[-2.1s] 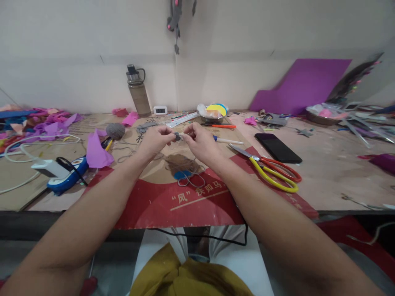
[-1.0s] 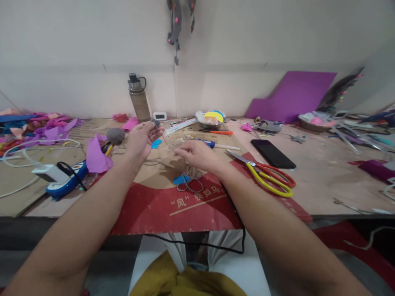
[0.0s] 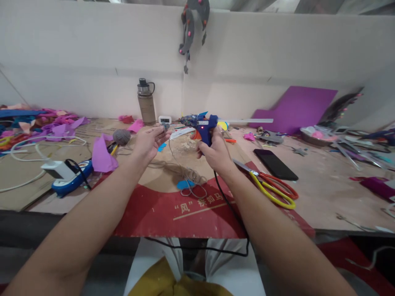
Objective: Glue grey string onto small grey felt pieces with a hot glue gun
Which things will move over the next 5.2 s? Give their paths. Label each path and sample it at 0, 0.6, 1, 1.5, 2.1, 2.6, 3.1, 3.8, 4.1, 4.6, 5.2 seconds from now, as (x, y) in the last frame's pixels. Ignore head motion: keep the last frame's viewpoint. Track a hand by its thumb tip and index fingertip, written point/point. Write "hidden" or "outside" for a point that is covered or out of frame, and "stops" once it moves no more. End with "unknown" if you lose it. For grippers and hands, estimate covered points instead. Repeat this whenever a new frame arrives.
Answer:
small grey felt piece: (167, 127) (169, 129) (171, 131) (170, 131) (170, 130) (169, 129) (176, 130) (185, 139) (188, 141) stops
blue hot glue gun: (203, 127) (195, 131) (195, 132) (194, 132) (194, 132) (197, 131) (206, 151) hidden hidden hidden hidden
left hand: (163, 128)/(163, 128) (166, 129)/(166, 129) (169, 130)/(169, 132) (168, 129)/(167, 131) (167, 129)/(167, 131) (166, 129)/(165, 131) (172, 132)/(172, 133) (187, 140)/(186, 139) (190, 142)/(189, 142) (191, 143)/(189, 143) (187, 143)/(185, 145)
right hand: (199, 142)/(199, 129) (196, 146)/(192, 137) (196, 146)/(191, 136) (195, 146)/(191, 133) (195, 146)/(192, 132) (197, 146)/(194, 134) (208, 147)/(213, 149) (191, 140)/(191, 142) (192, 138)/(192, 140) (191, 137)/(192, 141) (189, 139)/(191, 144)

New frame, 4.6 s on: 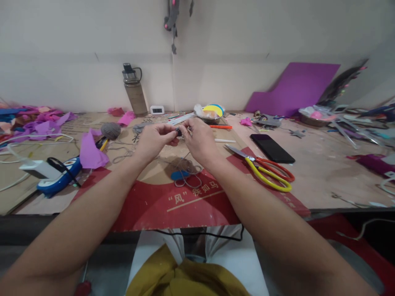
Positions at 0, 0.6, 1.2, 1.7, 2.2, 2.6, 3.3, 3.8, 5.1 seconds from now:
small grey felt piece: (179, 132) (176, 132) (173, 128) (174, 130) (177, 130) (178, 134) (176, 134) (180, 137) (179, 144)
left hand: (181, 132)/(180, 133) (178, 133)/(175, 135) (174, 131)/(170, 131) (176, 131)/(172, 132) (179, 131)/(176, 130) (180, 133)/(177, 134) (178, 132)/(176, 137) (178, 136)/(177, 139) (178, 147)/(179, 143)
right hand: (181, 126)/(182, 130) (178, 129)/(181, 133) (177, 131)/(181, 137) (177, 130)/(181, 136) (179, 129)/(183, 132) (177, 135)/(183, 136) (178, 133)/(179, 136) (182, 138)/(184, 141) (181, 143)/(181, 146)

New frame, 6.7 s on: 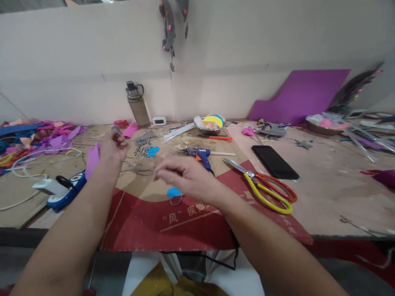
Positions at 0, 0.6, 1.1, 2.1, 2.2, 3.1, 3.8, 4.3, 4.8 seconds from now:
small grey felt piece: (115, 130) (137, 132) (146, 133) (155, 138) (155, 138) (155, 138) (157, 139) (160, 142) (165, 146)
grey string: (151, 171) (168, 187) stops
blue hot glue gun: (201, 155) (195, 153) (197, 147) (179, 141) (180, 141) (179, 141) (199, 155) (205, 158) (205, 158)
left hand: (119, 130)/(116, 132) (138, 133)/(136, 132) (147, 134)/(144, 136) (156, 139)/(154, 142) (157, 139)/(154, 142) (157, 140)/(156, 143) (157, 141)/(155, 142) (161, 143)/(160, 144) (167, 146)/(166, 148)
right hand: (158, 175)/(155, 184) (196, 156)/(204, 154) (194, 154)/(196, 154) (181, 157)/(178, 146) (182, 156)/(177, 147) (181, 157)/(178, 148) (202, 151)/(207, 153) (163, 141)/(165, 139) (168, 142)/(170, 143)

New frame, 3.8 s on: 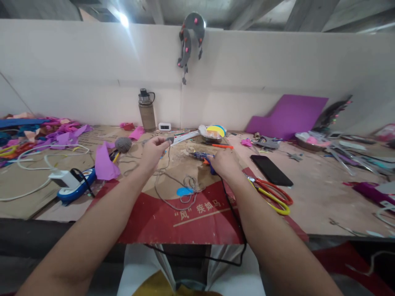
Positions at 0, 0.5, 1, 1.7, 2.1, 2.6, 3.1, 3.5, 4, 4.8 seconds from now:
small grey felt piece: (170, 140) (174, 143) (179, 146) stops
left hand: (171, 142)/(168, 143) (176, 144)/(173, 144) (181, 147)/(179, 149) (179, 146)/(177, 146) (180, 146)/(178, 148) (182, 149)/(180, 148) (180, 146)/(179, 148) (181, 147)/(180, 146) (183, 148)/(181, 147) (182, 148)/(180, 149)
right hand: (208, 155)/(213, 157) (177, 142)/(178, 141) (182, 143)/(183, 144) (181, 146)/(183, 145) (183, 146)/(184, 148) (183, 146)/(184, 149) (182, 148)/(184, 145) (183, 144)/(183, 148) stops

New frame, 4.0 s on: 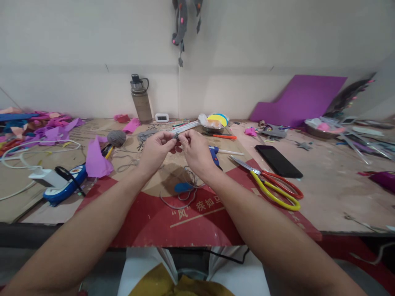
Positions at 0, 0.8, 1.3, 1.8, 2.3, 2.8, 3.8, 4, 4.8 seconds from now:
small grey felt piece: (177, 138) (175, 138) (175, 139) (176, 141) (176, 142) (162, 136) (157, 130) (157, 129) (150, 124)
scissors with red and yellow handles: (271, 183) (271, 183) (271, 183) (271, 183) (271, 183) (271, 183) (263, 172) (262, 170) (179, 159)
left hand: (179, 140)/(177, 140) (178, 140)/(176, 142) (176, 140)/(175, 143) (178, 139)/(177, 140) (176, 140)/(175, 143) (161, 136)/(161, 138) (158, 132)/(157, 136) (159, 131)/(158, 133) (151, 126)/(152, 128)
right hand: (181, 135)/(181, 143) (179, 136)/(181, 143) (177, 139)/(178, 145) (179, 138)/(181, 144) (178, 139)/(181, 146) (176, 149)/(176, 154) unknown

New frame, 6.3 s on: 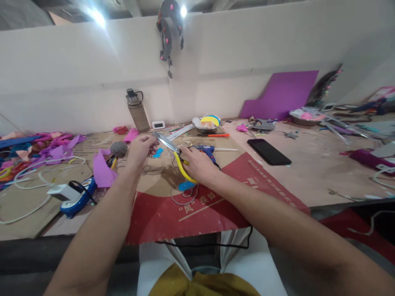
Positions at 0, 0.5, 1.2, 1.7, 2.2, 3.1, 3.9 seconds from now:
small grey felt piece: (156, 136) (156, 137) (153, 136) (160, 138) (169, 138) (167, 137) (165, 137)
blue hot glue gun: (207, 151) (207, 151) (207, 151) (207, 151) (205, 148) (208, 142) (206, 143)
scissors with red and yellow handles: (179, 158) (179, 158) (200, 168) (220, 182) (220, 182) (220, 182) hidden
left hand: (159, 139)/(157, 142) (159, 138)/(158, 142) (155, 138)/(152, 141) (160, 143)/(157, 142) (169, 142)/(164, 140) (168, 142)/(164, 140) (166, 140)/(161, 139)
right hand: (183, 161)/(179, 149) (184, 161)/(180, 151) (197, 167)/(196, 161) (217, 157)/(214, 162) (206, 156)/(208, 157) (214, 150)/(214, 146) unknown

